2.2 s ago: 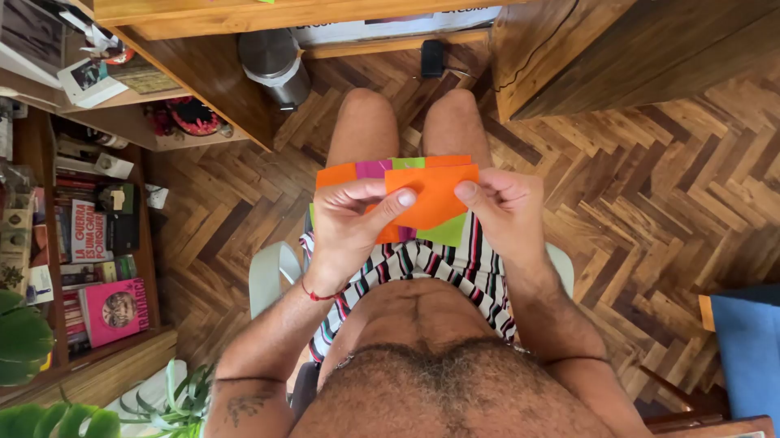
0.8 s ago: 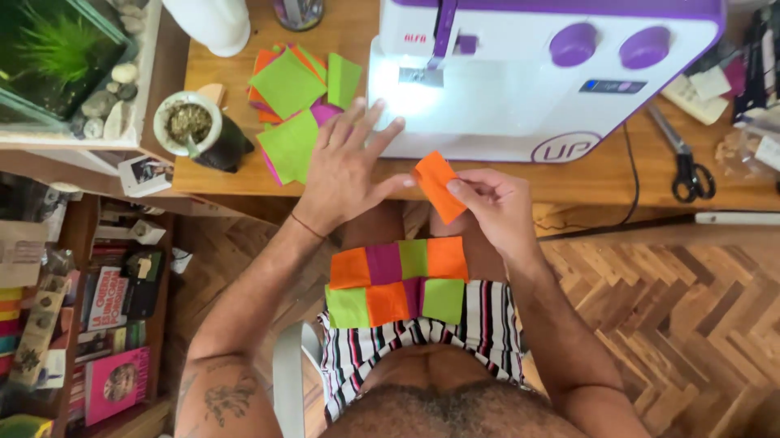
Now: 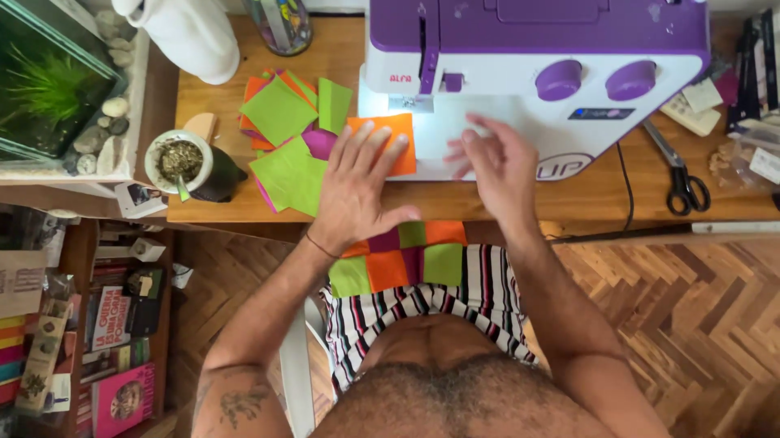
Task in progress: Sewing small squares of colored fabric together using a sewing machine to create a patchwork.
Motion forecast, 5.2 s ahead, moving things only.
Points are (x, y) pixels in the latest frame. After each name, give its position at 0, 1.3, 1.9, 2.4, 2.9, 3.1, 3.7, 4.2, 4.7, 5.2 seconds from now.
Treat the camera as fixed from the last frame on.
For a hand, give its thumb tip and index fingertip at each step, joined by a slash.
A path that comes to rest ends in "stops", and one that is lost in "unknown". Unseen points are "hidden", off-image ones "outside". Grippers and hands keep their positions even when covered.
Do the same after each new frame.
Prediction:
orange and magenta fabric pair: (383, 144) (376, 132) (380, 129) (380, 126) (380, 125) (380, 126) (381, 122) (381, 118) (378, 113) (379, 111)
left hand: (427, 222)/(404, 140) (426, 203)/(401, 127) (429, 200)/(404, 124) (424, 199)/(402, 123) (424, 199)/(402, 122) (424, 200)/(402, 123) (423, 194)/(404, 116) (418, 188)/(403, 113) (413, 192)/(396, 134) (415, 193)/(397, 131)
right hand: (464, 138)/(468, 116) (451, 106)/(443, 96) (438, 148)/(425, 133) (458, 117)/(459, 84) (469, 127)/(456, 86) (467, 126)/(461, 85) (415, 162)/(404, 150) (409, 161)/(403, 147) (400, 162)/(396, 138) (399, 161)/(398, 136)

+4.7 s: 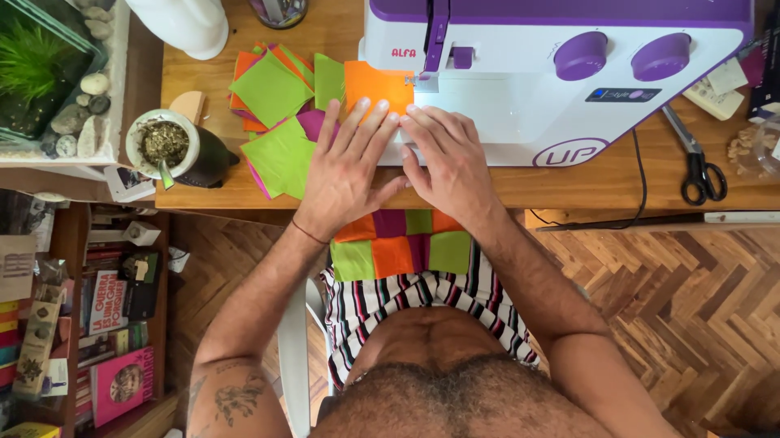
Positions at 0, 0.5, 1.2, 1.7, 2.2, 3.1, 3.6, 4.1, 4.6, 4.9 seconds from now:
orange and magenta fabric pair: (379, 92) (380, 90) (383, 83) (382, 80) (384, 77) (384, 71) (383, 73) (377, 74) (369, 67) (363, 55)
left hand: (416, 179)/(398, 116) (417, 180)/(399, 113) (412, 174)/(403, 107) (408, 175)/(402, 105) (418, 184)/(403, 100) (415, 176)/(401, 94) (418, 184)/(401, 90) (416, 183)/(395, 86) stops
right hand: (402, 147)/(398, 120) (401, 146)/(400, 119) (390, 146)/(403, 111) (387, 146)/(403, 106) (395, 145)/(414, 105) (387, 144)/(416, 102) (431, 131)/(438, 124) (485, 103)/(467, 64) stops

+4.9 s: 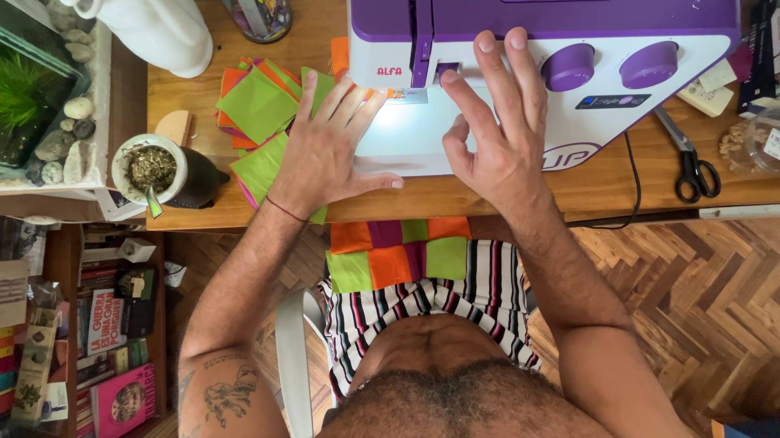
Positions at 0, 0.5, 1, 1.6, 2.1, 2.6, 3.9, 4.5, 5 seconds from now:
orange and magenta fabric pair: (346, 67) (343, 62) (342, 60) (341, 58) (345, 69) (350, 96) (314, 182) (316, 188) (315, 189)
black-handled scissors: (687, 156) (687, 156) (687, 156) (687, 156) (687, 156) (687, 156) hidden (392, 223) (375, 221)
left hand: (406, 187)/(379, 91) (406, 185)/(380, 90) (405, 183)/(378, 88) (406, 181)/(375, 88) (406, 169)/(371, 85) (373, 130)/(335, 57) (295, 171)/(296, 166) (302, 184)/(297, 173) (304, 186)/(299, 175)
right hand: (477, 113)/(449, 77) (480, 114)/(448, 76) (474, 111)/(448, 74) (460, 129)/(453, 114) (434, 77)/(435, 82) (435, 79)/(449, 101) unknown

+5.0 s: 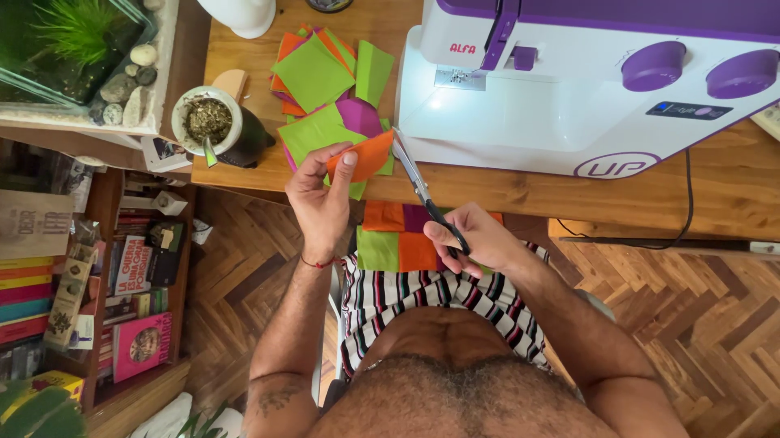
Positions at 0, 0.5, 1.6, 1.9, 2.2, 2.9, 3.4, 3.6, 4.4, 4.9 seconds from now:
orange and magenta fabric pair: (363, 158) (364, 164) (412, 386) (440, 405) (445, 377) (463, 359) (562, 344) (599, 347) (607, 320) (607, 322)
multicolored patchwork panel: (424, 236) (424, 236) (424, 236) (424, 236) (424, 236) (424, 236) (424, 236) (422, 311) outside (476, 425)
black-handled scissors: (423, 195) (471, 209) hidden hidden (764, 328) (764, 328) hidden hidden hidden hidden
left hand: (353, 153)/(350, 141) (350, 154)/(337, 134) (414, 342)/(412, 316) (388, 382)/(450, 334) (392, 355)/(450, 323) (430, 382)/(427, 354) (435, 345)/(435, 314) (457, 346)/(453, 289) outside/(468, 423) outside/(507, 422)
right hand: (424, 228)/(446, 259) (469, 262)/(482, 268) unknown

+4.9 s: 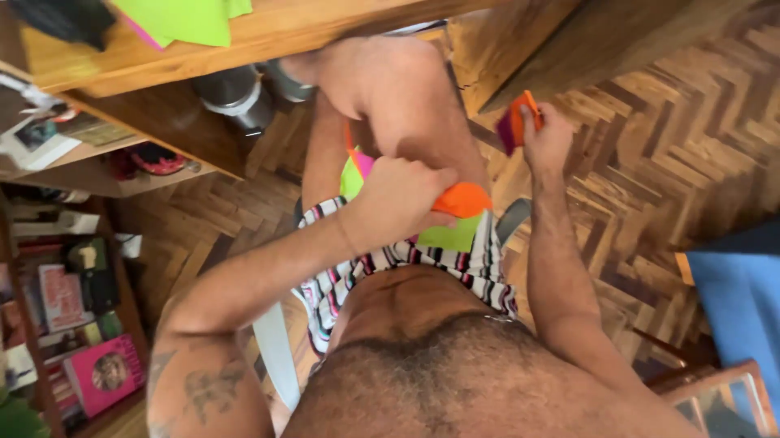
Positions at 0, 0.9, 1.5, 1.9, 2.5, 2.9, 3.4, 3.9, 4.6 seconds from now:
orange and magenta fabric pair: (519, 123) (515, 122) (506, 126) (394, 74) (403, 104) (376, 117) (392, 96) (417, 114) (412, 121)
multicolored patchwork panel: (420, 213) (390, 227) (394, 194) stops
left hand: (449, 234)/(442, 192) (492, 184)/(446, 177) (470, 132)/(470, 65) (400, 86)/(391, 66) (387, 109)/(386, 99) (341, 126)/(335, 125) (349, 97)/(343, 91) (387, 135)/(378, 142) (399, 144)/(372, 153)
right hand: (524, 106)/(529, 109) (542, 105)/(534, 112) (486, 111)/(508, 92) (441, 105)/(435, 103) (446, 102)/(446, 92) (423, 123)/(419, 117) (441, 98)/(439, 92) (437, 96)/(435, 81) (449, 130)/(447, 133)

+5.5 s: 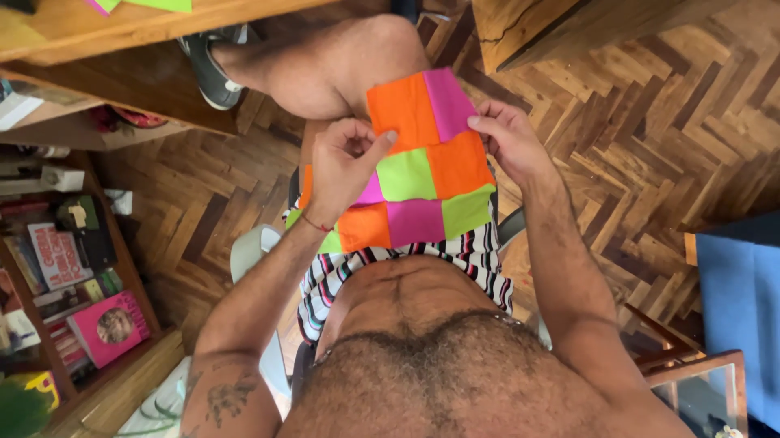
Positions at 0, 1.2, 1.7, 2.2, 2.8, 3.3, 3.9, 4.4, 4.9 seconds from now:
orange and magenta fabric pair: (423, 111) (387, 115) (387, 115) (387, 115) (387, 115) (387, 115) (387, 115) (387, 115) (395, 129)
lime green fabric square: (167, 5) (167, 5) (167, 5) (167, 5) (155, 21) (341, 131) (335, 135) (339, 134) (293, 131)
left hand: (396, 135)/(380, 144) (379, 134)/(375, 120) (295, 119)/(279, 106) (134, 62)/(120, 53) (159, 15)/outside (328, 141)/(318, 115) (309, 145)/(301, 125) (309, 132)/(311, 124) (283, 120)/(279, 107)
right hand: (468, 119)/(471, 120) (485, 86)/(490, 72) (487, 80)/(492, 69) (519, 70)/(520, 62) (491, 74)/(490, 67) (351, 128)/(352, 101) (356, 140)/(362, 115) (372, 92)/(368, 111) (402, 123)/(412, 95)

